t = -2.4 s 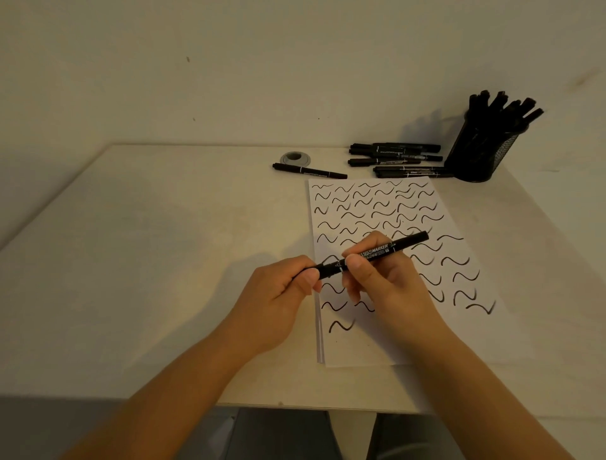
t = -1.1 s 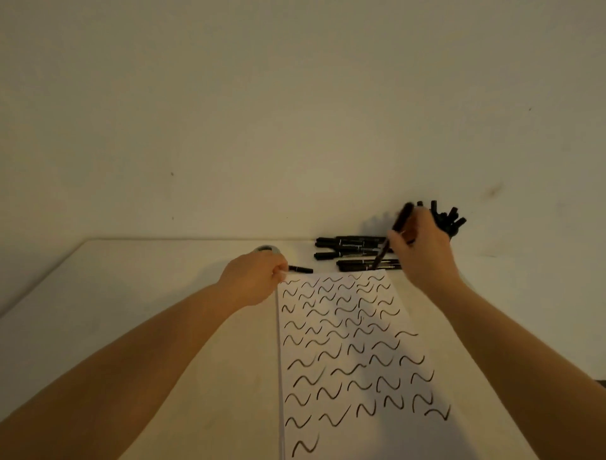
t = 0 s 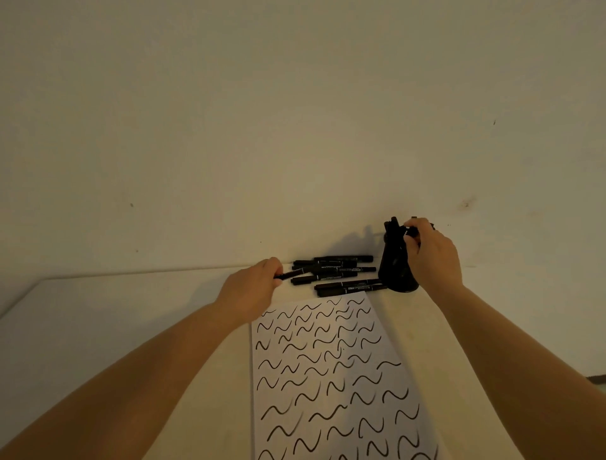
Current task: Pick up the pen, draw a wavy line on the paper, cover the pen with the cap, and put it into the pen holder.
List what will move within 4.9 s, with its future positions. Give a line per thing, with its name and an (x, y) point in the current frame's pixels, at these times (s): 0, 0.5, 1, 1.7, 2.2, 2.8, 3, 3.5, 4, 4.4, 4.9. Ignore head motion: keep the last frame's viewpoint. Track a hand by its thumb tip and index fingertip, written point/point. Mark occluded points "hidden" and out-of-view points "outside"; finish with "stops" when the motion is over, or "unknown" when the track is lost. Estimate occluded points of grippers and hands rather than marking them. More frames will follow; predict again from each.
black marker pen: (284, 275) (318, 268) (333, 355) outside outside (367, 386) (363, 399) (330, 414) (323, 421) (322, 424) (331, 371)
left hand: (278, 275)/(276, 274) (300, 275)/(305, 273) (303, 361)/(308, 355) (279, 407)/(295, 430) (282, 415)/(298, 431) (284, 418)/(293, 428) (285, 426)/(294, 429) (291, 428)/(295, 440) (285, 427)/(291, 450) (284, 429)/(291, 456) (304, 359)/(301, 364)
right hand: (409, 233)/(409, 221) (371, 252)/(366, 251) (353, 325)/(334, 340) (329, 441)/outside (337, 452)/outside (354, 361)/(345, 379) (350, 369)/(342, 393) (322, 392)/(321, 409) (305, 407)/(310, 420) (300, 417)/(306, 422) (321, 380)/(324, 369)

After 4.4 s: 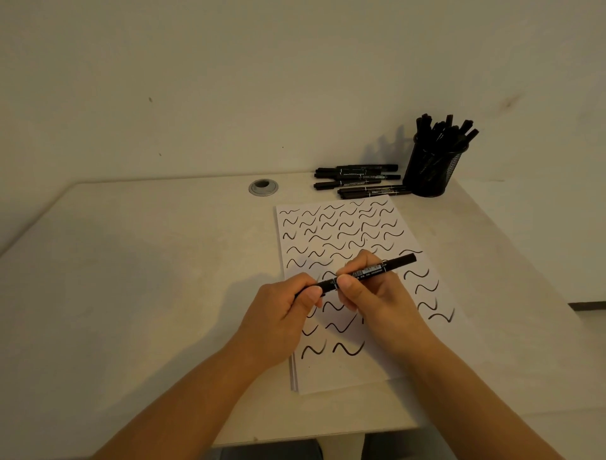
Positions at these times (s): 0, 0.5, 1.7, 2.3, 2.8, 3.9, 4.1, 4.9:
black marker pen: (356, 276) (363, 236) (464, 104) (435, 133) hidden hidden hidden hidden
black marker pen: (374, 194) (374, 194) (374, 194) (375, 194) (384, 157) (432, 297) (431, 309) (446, 280)
left hand: (318, 286)/(325, 306) (337, 228)/(334, 235) (360, 190)/(355, 182) (359, 191)/(351, 188) (360, 176)/(361, 179) (317, 285)/(329, 301) (329, 291)/(339, 304) (327, 296)/(332, 303)
right hand: (334, 275)/(338, 281) (354, 245)/(356, 237) (460, 99)/(474, 72) (437, 122)/(432, 106) (405, 160)/(397, 166) (399, 291)/(396, 302) (398, 305)/(396, 316) (408, 274)/(406, 280)

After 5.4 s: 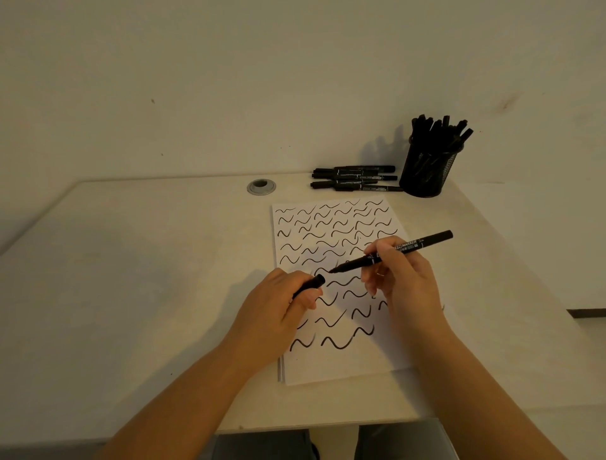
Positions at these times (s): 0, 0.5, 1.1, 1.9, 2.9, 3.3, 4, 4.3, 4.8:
black marker pen: (391, 252) (356, 273) (354, 275) (365, 233) (481, 84) (455, 113) (435, 125) hidden hidden
black marker pen: (367, 188) (367, 188) (367, 188) (367, 188) (372, 188) (369, 191) (361, 171) (391, 145) (436, 207)
left hand: (315, 287)/(324, 289) (323, 289)/(325, 296) (318, 287)/(324, 302) (336, 225)/(336, 230) (355, 181)/(353, 176) (352, 189)/(349, 184) (347, 172)/(345, 168) (370, 165)/(371, 160) (405, 239)/(418, 244)
right hand: (375, 243)/(364, 256) (340, 268)/(343, 276) (332, 279)/(336, 280) (354, 237)/(359, 221) (487, 66)/(500, 54) (453, 111)/(459, 83) (432, 121)/(435, 110) (426, 140)/(416, 140) (416, 206)/(398, 224)

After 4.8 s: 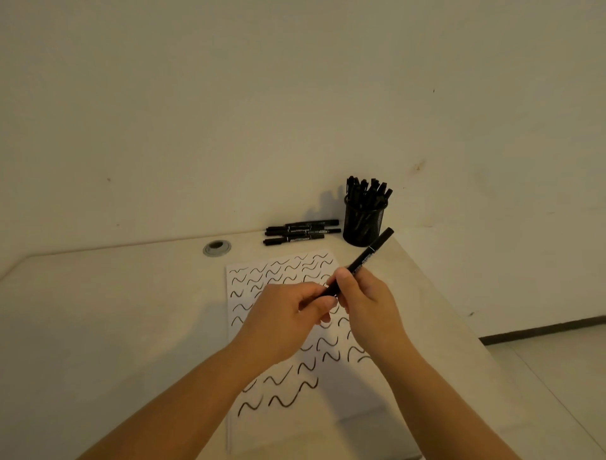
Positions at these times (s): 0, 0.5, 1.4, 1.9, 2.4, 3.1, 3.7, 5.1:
black marker pen: (356, 265) (386, 320) (387, 338) (355, 306) (351, 315) (329, 328) (323, 321) (381, 156)
left hand: (333, 295)/(343, 299) (297, 330)/(300, 342) (302, 343)/(307, 351) (298, 343)/(302, 339) (299, 345)/(303, 334) (296, 342)/(301, 359) (296, 331)/(301, 341) (279, 230)/(279, 223)
right hand: (340, 265)/(327, 282) (362, 318)/(358, 329) (356, 337)/(356, 341) (349, 293)/(332, 304) (345, 306)/(343, 316) (316, 335)/(316, 333) (313, 322)/(311, 324) (373, 158)/(380, 149)

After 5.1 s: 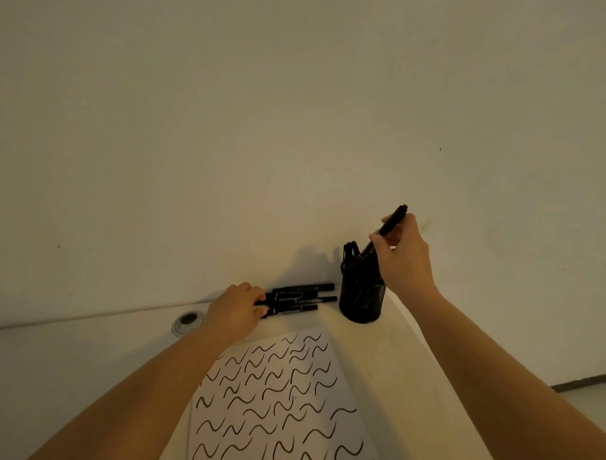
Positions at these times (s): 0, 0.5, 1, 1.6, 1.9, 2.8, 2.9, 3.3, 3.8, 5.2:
black marker pen: (384, 230) (365, 246) (358, 258) hidden hidden hidden hidden hidden hidden hidden
black marker pen: (285, 310) (286, 308) (286, 292) (363, 384) (425, 434) outside outside outside (393, 451) outside
left hand: (264, 302)/(264, 292) (271, 309)/(267, 304) (269, 301)/(264, 298) (329, 414)/(326, 393) outside outside outside outside outside outside
right hand: (374, 230)/(382, 220) (359, 251)/(364, 222) (356, 262)/(361, 244) (359, 370)/(338, 389) (411, 416)/(400, 456) outside outside outside (379, 448)/outside outside

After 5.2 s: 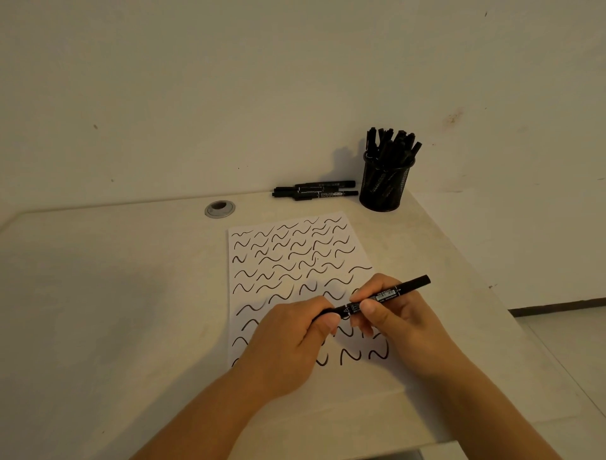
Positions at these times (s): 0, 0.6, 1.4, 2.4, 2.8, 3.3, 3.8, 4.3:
black marker pen: (373, 300) (347, 270) (408, 143) (388, 152) hidden hidden hidden hidden
black marker pen: (326, 194) (326, 194) (329, 191) (324, 199) (320, 169) (348, 236) (318, 300) (304, 354)
left hand: (337, 312)/(337, 333) (323, 269)/(320, 275) (309, 181)/(308, 181) (308, 197)/(304, 193) (303, 182)/(299, 184) (324, 266)/(323, 279) (283, 337)/(284, 341) (229, 345)/(245, 360)
right hand: (360, 302)/(351, 302) (366, 254)/(367, 240) (398, 142)/(416, 107) (384, 144)/(382, 143) (381, 158)/(370, 152) (333, 231)/(314, 244) (295, 296)/(281, 321) (267, 363)/(262, 365)

